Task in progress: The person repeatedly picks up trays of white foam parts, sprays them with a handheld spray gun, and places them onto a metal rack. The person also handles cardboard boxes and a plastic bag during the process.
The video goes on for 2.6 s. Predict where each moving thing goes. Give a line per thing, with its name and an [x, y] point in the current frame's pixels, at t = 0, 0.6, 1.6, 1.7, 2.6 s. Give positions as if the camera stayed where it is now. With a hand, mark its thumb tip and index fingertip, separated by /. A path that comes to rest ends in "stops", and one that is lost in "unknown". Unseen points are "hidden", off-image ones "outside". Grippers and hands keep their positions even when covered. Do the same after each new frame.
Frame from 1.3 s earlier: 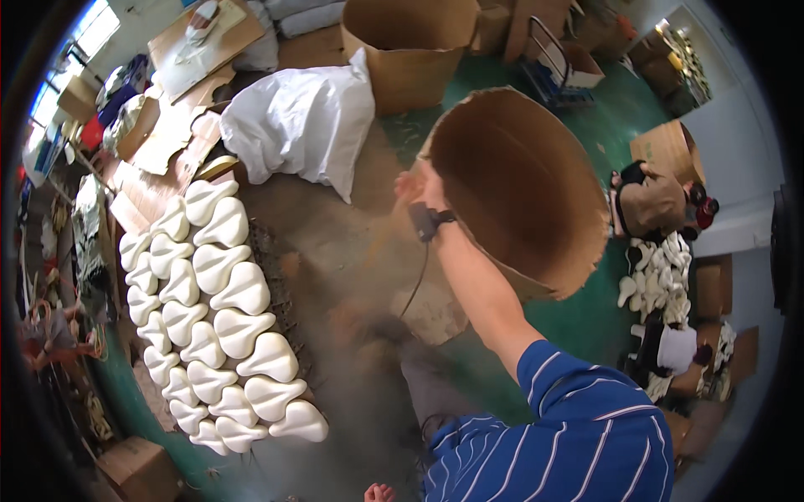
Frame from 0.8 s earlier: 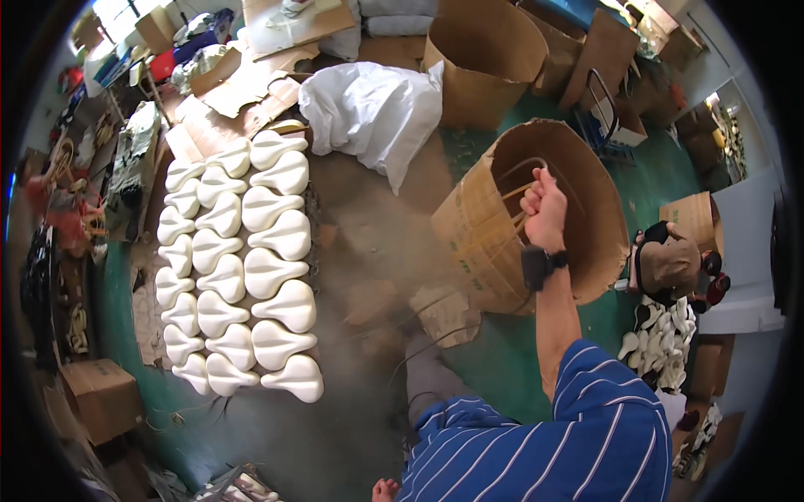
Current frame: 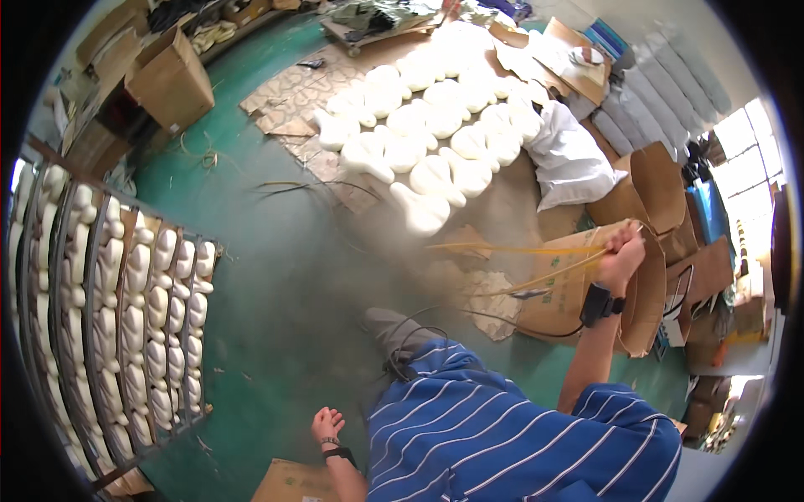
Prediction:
yellow packing strap: [553, 261] [311, 257] [214, 64] [215, 64] [168, 55]
left hand: [323, 409]/[325, 407] [243, 408]/[246, 407] [184, 170]/[186, 172] [184, 168]/[186, 170] [151, 141]/[154, 143]
right hand: [631, 225]/[627, 233] [331, 214]/[331, 221] [220, 54]/[223, 57] [221, 55]/[224, 58] [169, 52]/[172, 54]

